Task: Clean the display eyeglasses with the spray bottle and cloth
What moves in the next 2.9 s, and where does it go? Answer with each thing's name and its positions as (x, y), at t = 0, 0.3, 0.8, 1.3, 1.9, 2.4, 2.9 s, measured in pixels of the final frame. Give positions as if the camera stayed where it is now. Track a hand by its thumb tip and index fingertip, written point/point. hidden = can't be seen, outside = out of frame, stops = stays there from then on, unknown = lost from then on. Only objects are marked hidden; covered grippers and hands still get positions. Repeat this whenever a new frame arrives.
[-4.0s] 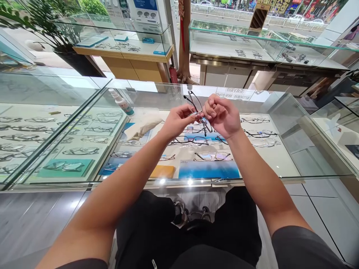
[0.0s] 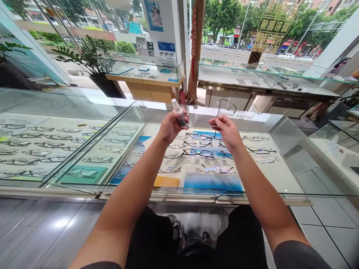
thin-framed eyeglasses: (219, 116) (212, 121) (205, 124) (203, 123) (217, 117) stops
small spray bottle: (179, 114) (177, 120) (190, 127) (191, 128) (196, 133) (147, 107) (140, 117)
left hand: (182, 109)/(185, 115) (173, 102)/(182, 126) (195, 116)/(194, 131) (195, 118)/(195, 130) (202, 124)/(196, 136) (154, 110)/(152, 108) (149, 123)/(143, 116)
right hand: (215, 118)/(215, 123) (207, 124)/(208, 128) (203, 128)/(203, 132) (203, 128)/(203, 133) (213, 119)/(213, 124) (217, 117)/(217, 122) (217, 118)/(217, 122)

